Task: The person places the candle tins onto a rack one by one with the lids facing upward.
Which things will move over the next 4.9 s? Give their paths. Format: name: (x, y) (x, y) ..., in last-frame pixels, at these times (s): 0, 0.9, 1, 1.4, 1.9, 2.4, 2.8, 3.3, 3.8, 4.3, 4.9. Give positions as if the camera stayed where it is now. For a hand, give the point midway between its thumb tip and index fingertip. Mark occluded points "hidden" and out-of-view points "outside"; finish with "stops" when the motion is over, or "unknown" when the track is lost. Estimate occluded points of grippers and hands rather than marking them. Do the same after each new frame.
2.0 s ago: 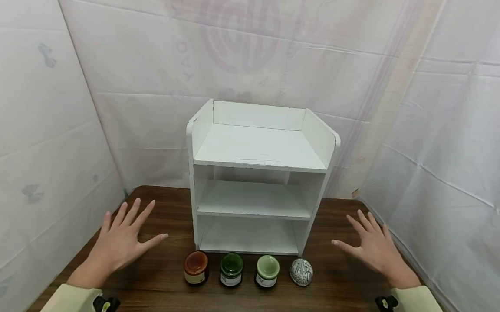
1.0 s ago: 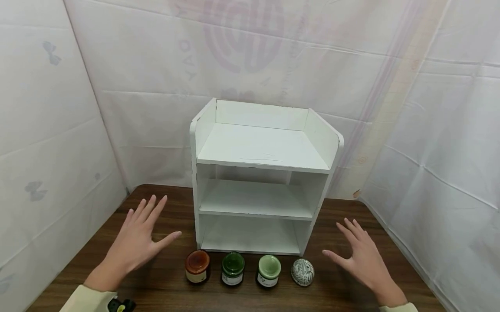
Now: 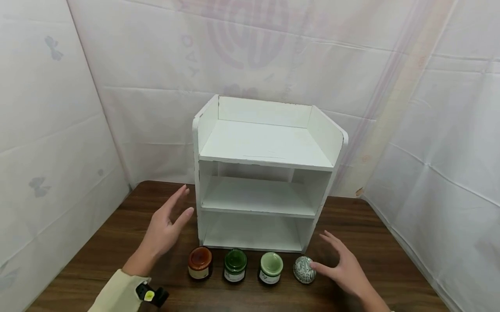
round floral-patterned candle tin: (305, 270) (305, 270) (305, 270) (305, 270) (304, 268) (304, 269) (304, 268) (304, 269) (304, 264) (301, 260) (301, 257)
left hand: (181, 198) (192, 189) stops
right hand: (310, 249) (301, 257) (300, 259) (297, 263) (296, 266) (296, 267) (297, 268) (297, 268) (296, 264) (294, 260) (294, 258)

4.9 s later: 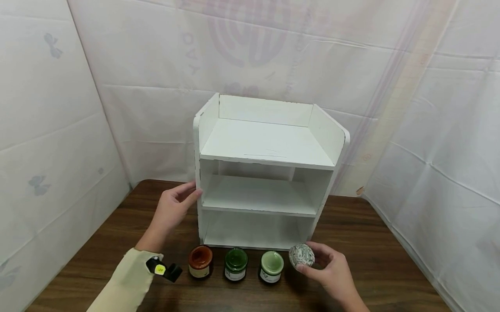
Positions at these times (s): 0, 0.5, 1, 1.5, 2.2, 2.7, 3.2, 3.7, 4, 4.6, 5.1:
round floral-patterned candle tin: (302, 256) (303, 255) (304, 255) (304, 250) (305, 248) (306, 246) (305, 244) (306, 244) (305, 242) stops
right hand: (295, 257) (297, 255) (297, 255) (297, 251) (299, 249) (301, 248) (300, 244) (298, 244) (298, 242) (296, 241) (295, 238)

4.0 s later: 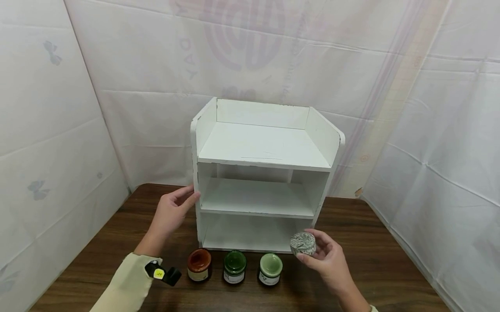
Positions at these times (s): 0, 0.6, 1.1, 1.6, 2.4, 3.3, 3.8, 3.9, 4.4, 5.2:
round floral-patterned candle tin: (303, 244) (304, 242) (301, 241) (298, 242) (295, 241) (286, 237) (284, 233) (284, 233) (281, 230) (277, 224)
right hand: (297, 243) (294, 243) (293, 240) (290, 241) (286, 242) (278, 238) (277, 234) (276, 233) (272, 229) (268, 224)

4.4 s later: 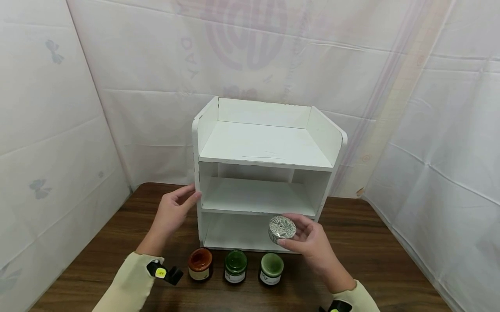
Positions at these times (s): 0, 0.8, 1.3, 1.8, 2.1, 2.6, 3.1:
round floral-patterned candle tin: (282, 230) (278, 223) (277, 220) (273, 214) (269, 211) (256, 208) (253, 204)
right hand: (274, 229) (270, 224) (268, 221) (265, 215) (260, 212) (248, 209) (244, 205)

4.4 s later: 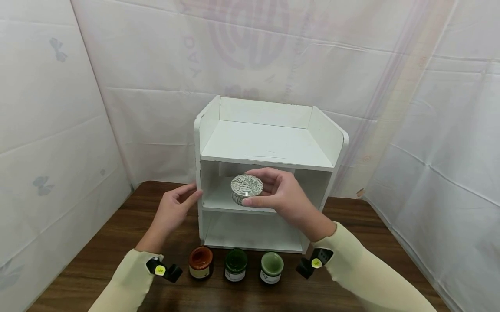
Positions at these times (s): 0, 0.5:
right hand: (237, 191) (235, 181)

